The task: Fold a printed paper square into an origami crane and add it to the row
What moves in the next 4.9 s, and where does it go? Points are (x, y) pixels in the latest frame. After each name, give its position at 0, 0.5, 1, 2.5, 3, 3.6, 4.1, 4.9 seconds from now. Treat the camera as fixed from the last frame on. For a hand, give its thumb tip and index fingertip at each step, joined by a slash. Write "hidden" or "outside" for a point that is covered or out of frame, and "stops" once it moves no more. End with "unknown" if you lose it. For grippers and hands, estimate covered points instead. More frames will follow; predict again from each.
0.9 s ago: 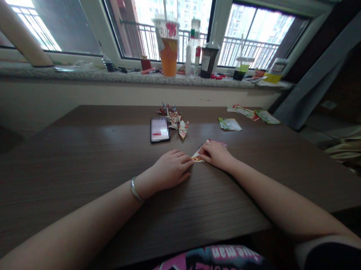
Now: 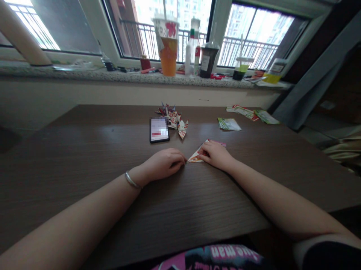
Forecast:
colorful printed paper square: (200, 153) (199, 152) (195, 148) (192, 149) (194, 150) (195, 150) (194, 152) (192, 155)
left hand: (182, 164)/(187, 166) (187, 171)/(195, 164) (187, 170)/(189, 171) (187, 172)/(193, 170) (187, 172)/(194, 171) (188, 174)/(188, 169) (186, 166)/(187, 165) (185, 161)/(183, 162)
right hand: (198, 156)/(202, 156) (196, 157)/(199, 156) (198, 163)/(192, 162) (200, 164)/(198, 164) (208, 153)/(208, 154) (207, 153)/(204, 145) (202, 159)/(201, 158) (199, 161)/(198, 163)

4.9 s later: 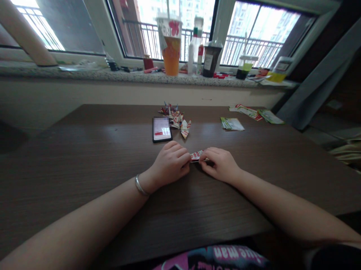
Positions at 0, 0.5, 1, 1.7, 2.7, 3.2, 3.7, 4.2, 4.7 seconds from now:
left hand: (189, 161)/(187, 163) (181, 156)/(180, 158) (177, 152)/(176, 153) (185, 158)/(186, 153) (186, 162)/(186, 162) (186, 163)/(185, 164) (188, 166)/(190, 166) (191, 170)/(195, 167) (193, 175)/(201, 159)
right hand: (203, 162)/(202, 164) (208, 156)/(207, 157) (213, 152)/(212, 152) (210, 155)/(209, 156) (207, 158)/(205, 157) (210, 158)/(208, 157) (206, 159)/(203, 157) (206, 159)/(202, 153) (208, 153)/(203, 149)

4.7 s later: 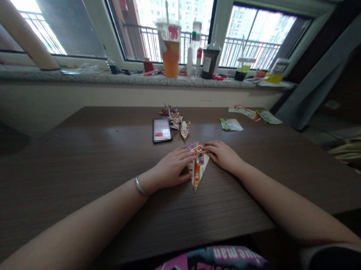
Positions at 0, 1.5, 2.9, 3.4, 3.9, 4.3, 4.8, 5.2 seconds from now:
colorful printed paper square: (198, 162) (197, 163) (196, 159) (196, 159) (191, 158) (195, 155) (195, 160) (195, 154)
left hand: (192, 175)/(200, 160) (190, 171)/(190, 146) (184, 158)/(180, 143) (181, 156)/(180, 150) (178, 149)/(175, 150) (175, 154)/(175, 153) (173, 153)/(172, 154) (174, 153)/(174, 151)
right hand: (207, 153)/(201, 150) (206, 167)/(199, 158) (206, 160)/(202, 150) (208, 157)/(205, 143) (207, 159)/(205, 152) (213, 153)/(211, 152) stops

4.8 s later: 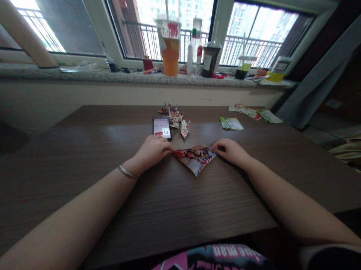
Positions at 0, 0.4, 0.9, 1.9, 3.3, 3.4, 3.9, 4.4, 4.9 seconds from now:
colorful printed paper square: (195, 157) (195, 151) (196, 153) (194, 158) (192, 158) (191, 157) (193, 152) stops
left hand: (172, 151)/(171, 151) (173, 150)/(173, 148) (179, 157)/(191, 158) (191, 174)/(202, 167) (192, 177)/(202, 170) (193, 176)/(199, 170) (192, 173)/(192, 165) (189, 169)/(193, 164) (189, 168)/(193, 164)
right hand: (215, 150)/(213, 151) (215, 150)/(212, 150) (211, 159)/(207, 151) (207, 162)/(204, 159) (210, 157)/(207, 157) (211, 156)/(208, 156) (211, 164)/(210, 163) stops

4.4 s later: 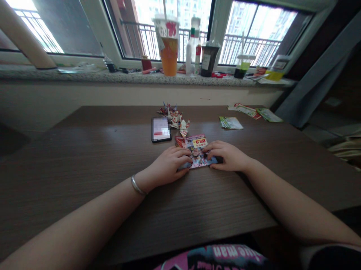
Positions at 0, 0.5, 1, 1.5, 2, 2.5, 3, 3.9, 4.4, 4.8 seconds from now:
colorful printed paper square: (195, 151) (194, 152) (191, 152) (190, 150) (188, 152) stops
left hand: (189, 170)/(193, 164) (189, 169)/(193, 164) (190, 181)/(196, 164) (188, 168)/(187, 166) (185, 158)/(180, 164) (183, 158)/(176, 161) (181, 155)/(176, 158) (180, 154)/(176, 157) stops
right hand: (212, 167)/(208, 162) (211, 167)/(207, 162) (209, 164)/(205, 159) (206, 161)/(204, 162) (206, 163)/(204, 166) (203, 161)/(197, 159) (202, 160)/(196, 160) (201, 162)/(192, 157) (200, 163)/(192, 160) (201, 163)/(192, 160)

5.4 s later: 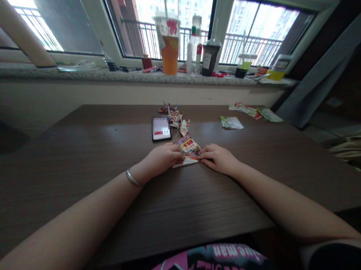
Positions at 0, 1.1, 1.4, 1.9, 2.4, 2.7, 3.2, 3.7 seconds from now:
left hand: (182, 159)/(183, 160) (184, 163)/(196, 162) (185, 166)/(193, 164) (184, 169)/(194, 165) (184, 169)/(194, 165) (183, 169)/(193, 166) (182, 169)/(193, 167) (190, 170)/(192, 167)
right hand: (201, 161)/(196, 160) (201, 161)/(196, 159) (201, 161)/(196, 159) (200, 163)/(197, 163) (201, 164)/(198, 164) (211, 161)/(209, 163) (218, 159)/(215, 162) (206, 164)/(199, 164)

